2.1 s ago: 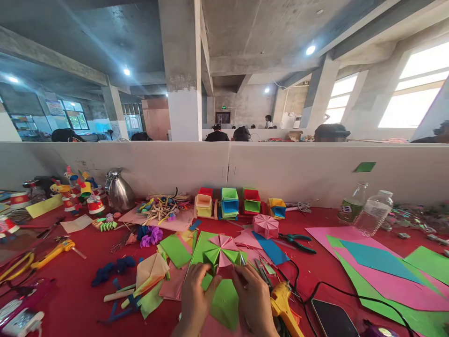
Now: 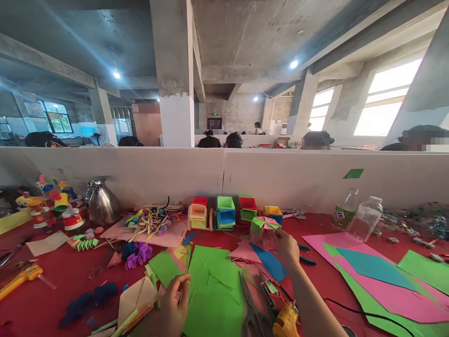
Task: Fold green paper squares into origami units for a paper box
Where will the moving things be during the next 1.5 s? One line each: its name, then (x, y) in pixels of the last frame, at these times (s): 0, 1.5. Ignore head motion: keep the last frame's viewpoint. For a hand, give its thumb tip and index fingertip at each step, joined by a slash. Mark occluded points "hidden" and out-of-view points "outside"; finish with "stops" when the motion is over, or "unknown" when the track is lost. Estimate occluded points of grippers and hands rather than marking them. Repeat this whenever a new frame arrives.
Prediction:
right hand: (271, 235)/(273, 233) (247, 284)/(243, 280)

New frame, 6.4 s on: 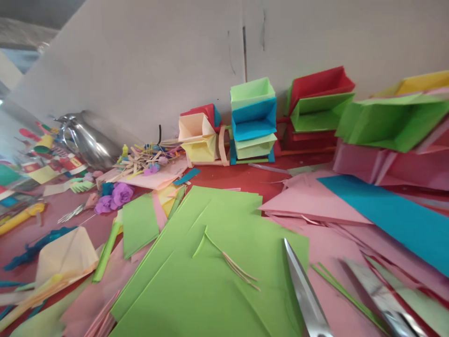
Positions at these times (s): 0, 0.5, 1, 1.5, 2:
white earbud case: hidden hidden hidden (133, 332) outside

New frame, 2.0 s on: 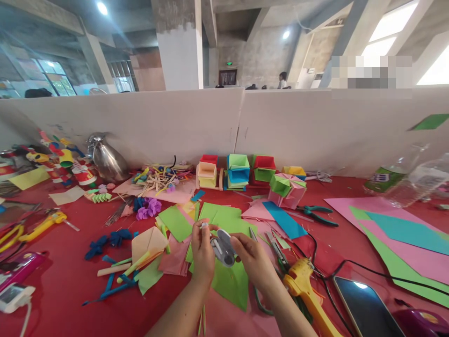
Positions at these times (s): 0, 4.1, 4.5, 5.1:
green paper sheet: (230, 276) (230, 276) (230, 276) (224, 253)
left hand: (207, 224)/(210, 224) (243, 265)/(243, 269) (207, 239)/(203, 236) (207, 242)/(207, 240)

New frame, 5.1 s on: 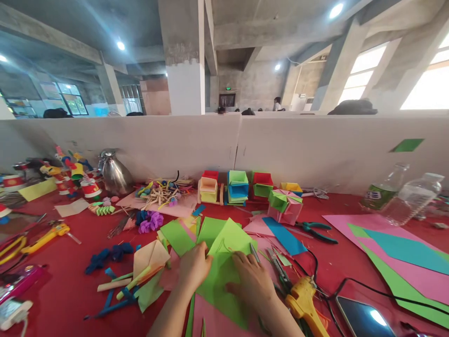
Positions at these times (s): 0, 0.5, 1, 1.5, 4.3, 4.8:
green paper sheet: (224, 267) (212, 232) (194, 215) (216, 237) hidden outside
green paper sheet: hidden (223, 264) (223, 264) (237, 268) (429, 258) (429, 258)
left hand: (207, 258)/(207, 256) (194, 231)/(195, 231) (186, 230)/(186, 232) (206, 245)/(204, 238) unknown
right hand: (229, 286)/(231, 261) (257, 253)/(254, 254) (236, 285)/(231, 270) (236, 264)/(250, 235) unknown

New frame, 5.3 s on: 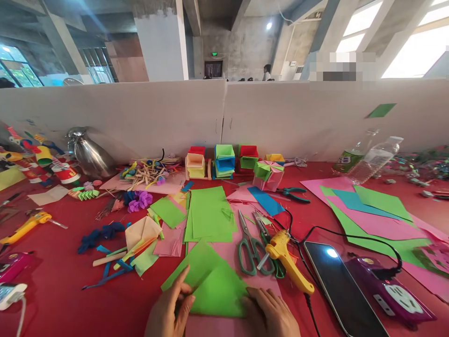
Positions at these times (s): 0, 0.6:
left hand: (192, 299)/(190, 268) (215, 312)/(224, 297)

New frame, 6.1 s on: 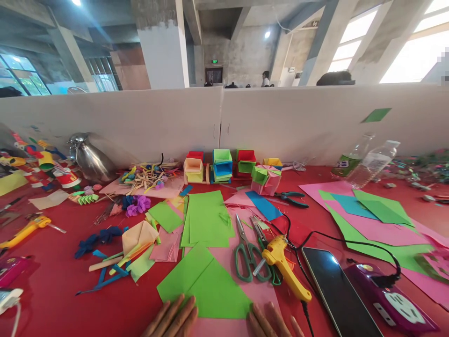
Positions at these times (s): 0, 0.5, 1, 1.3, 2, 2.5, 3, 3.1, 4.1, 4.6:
green paper sheet: hidden (204, 282) (202, 284) (202, 284) (203, 283) (201, 286) (203, 288) (202, 285) (205, 284) (209, 308)

